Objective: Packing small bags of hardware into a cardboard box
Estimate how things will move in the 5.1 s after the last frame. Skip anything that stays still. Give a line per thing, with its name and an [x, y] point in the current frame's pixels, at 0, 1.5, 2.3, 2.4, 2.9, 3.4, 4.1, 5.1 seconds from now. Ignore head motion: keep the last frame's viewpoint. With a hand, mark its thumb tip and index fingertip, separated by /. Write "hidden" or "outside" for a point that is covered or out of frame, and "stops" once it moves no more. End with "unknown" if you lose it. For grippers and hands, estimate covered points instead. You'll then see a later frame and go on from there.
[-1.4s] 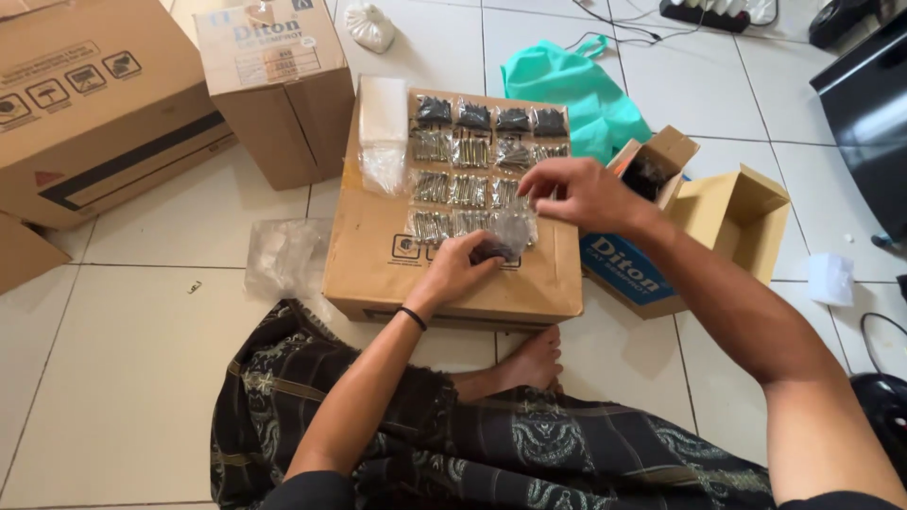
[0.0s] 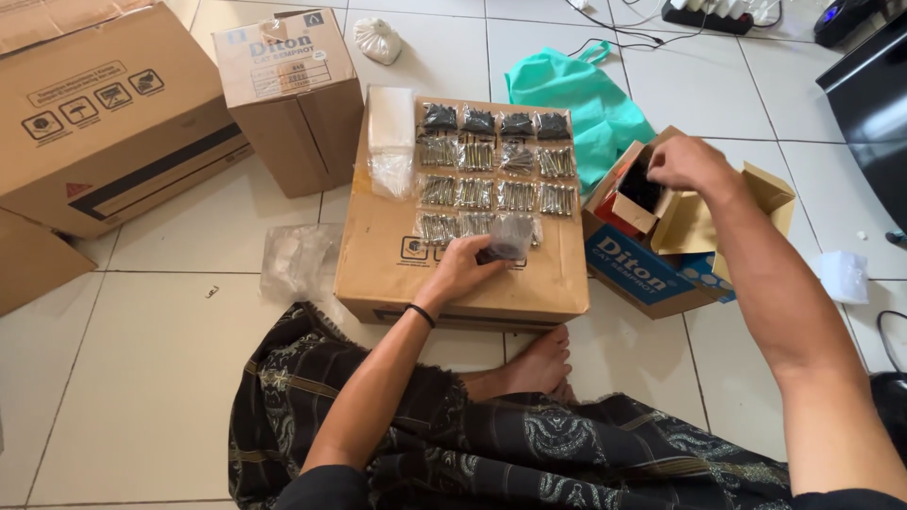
small black screw: hidden [586, 188] [568, 195] [566, 196] [552, 201] hidden hidden hidden
left hand: [514, 269]/[499, 259] [509, 269]/[506, 254] [509, 271]/[507, 253] [509, 271]/[504, 252] [507, 259]/[508, 241] [518, 262]/[511, 254] [513, 272]/[514, 249] [507, 261]/[505, 240]
right hand: [650, 176]/[649, 176] [598, 192]/[594, 191] [533, 230]/[540, 225] [532, 235]/[534, 231] [557, 193]/[564, 188] [522, 259]/[519, 235] [533, 241]/[529, 238] unknown

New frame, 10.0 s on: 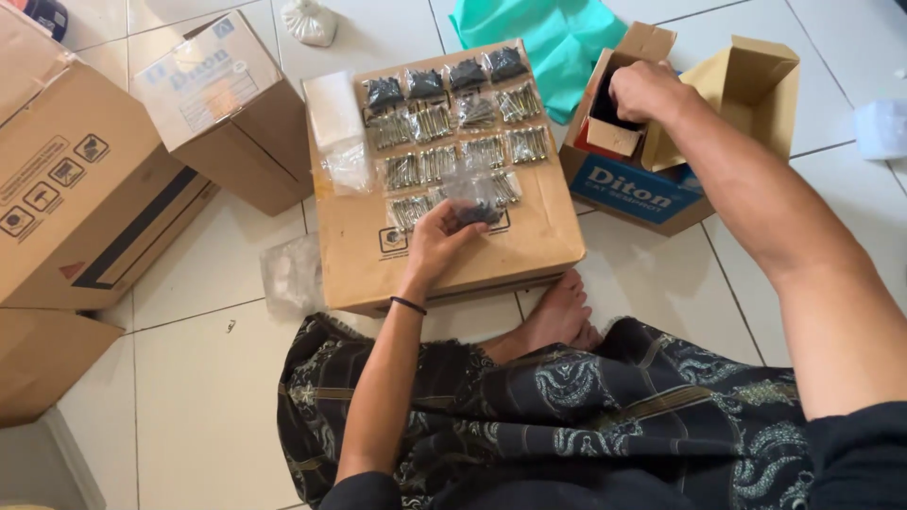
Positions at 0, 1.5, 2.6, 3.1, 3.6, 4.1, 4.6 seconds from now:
small clear plastic bag of black screws: [475, 203] [474, 203] [457, 197] stops
right hand: [630, 107]/[620, 112] [465, 173]/[469, 179] [465, 191]/[472, 193] [589, 79]/[597, 78] [622, 119]/[616, 115] [620, 118]/[616, 113] [618, 108]/[611, 103]

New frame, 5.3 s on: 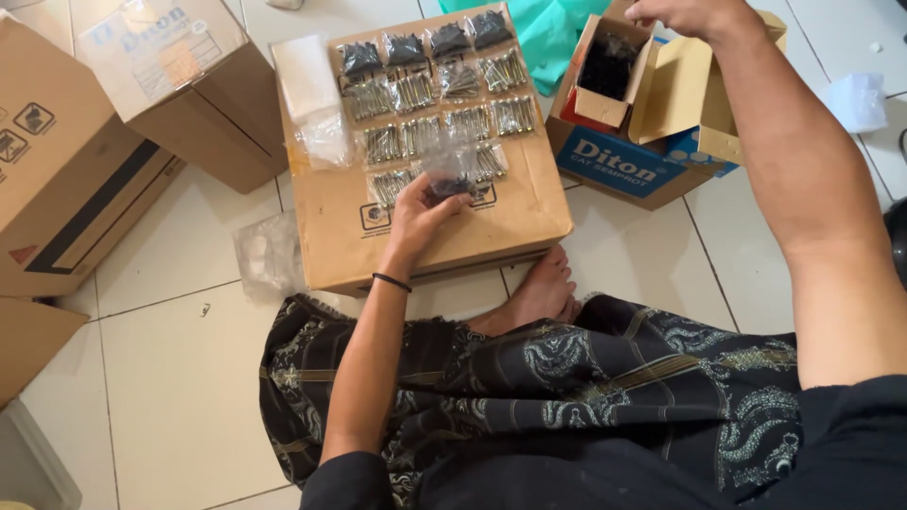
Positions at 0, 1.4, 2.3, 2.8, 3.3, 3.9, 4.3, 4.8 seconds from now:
right hand: [626, 16]/[630, 19] [451, 153]/[447, 150] [451, 147]/[449, 138] [469, 151]/[475, 147] [609, 39]/[605, 38] [605, 81]/[596, 70] [590, 42]/[594, 36] [454, 113]/[444, 113]

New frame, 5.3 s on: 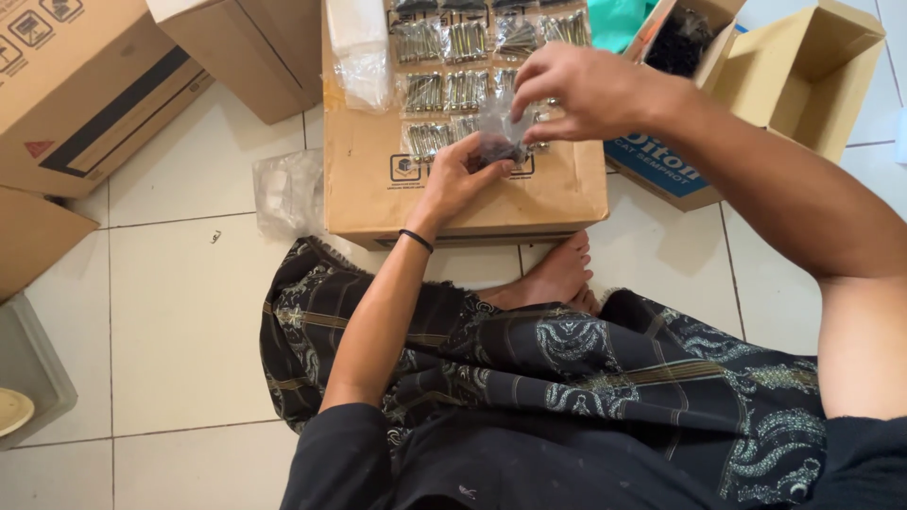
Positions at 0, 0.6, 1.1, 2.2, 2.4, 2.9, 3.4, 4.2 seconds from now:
right hand: [526, 135]/[519, 119] [527, 140]/[523, 135] [696, 34]/[693, 33] [644, 10]/[640, 21] [550, 41]/[548, 43] [516, 136]/[513, 119] [572, 70]/[568, 61] [671, 68]/[663, 53]

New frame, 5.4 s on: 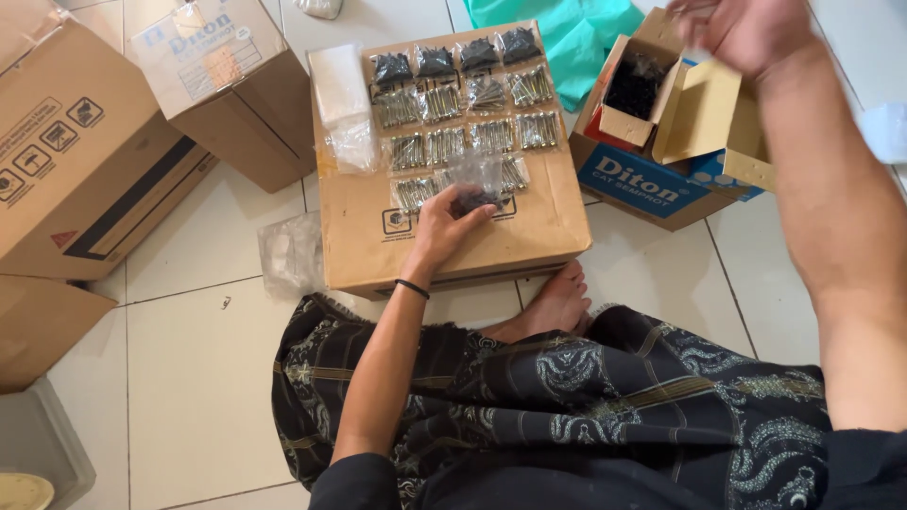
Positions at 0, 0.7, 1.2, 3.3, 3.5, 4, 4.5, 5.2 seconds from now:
right hand: outside [627, 112]/[622, 106] [629, 103]/[621, 103] [612, 95]/[612, 80] [610, 101]/[605, 91] [624, 76]/[629, 81] [482, 154]/[485, 140] [486, 166]/[487, 164]

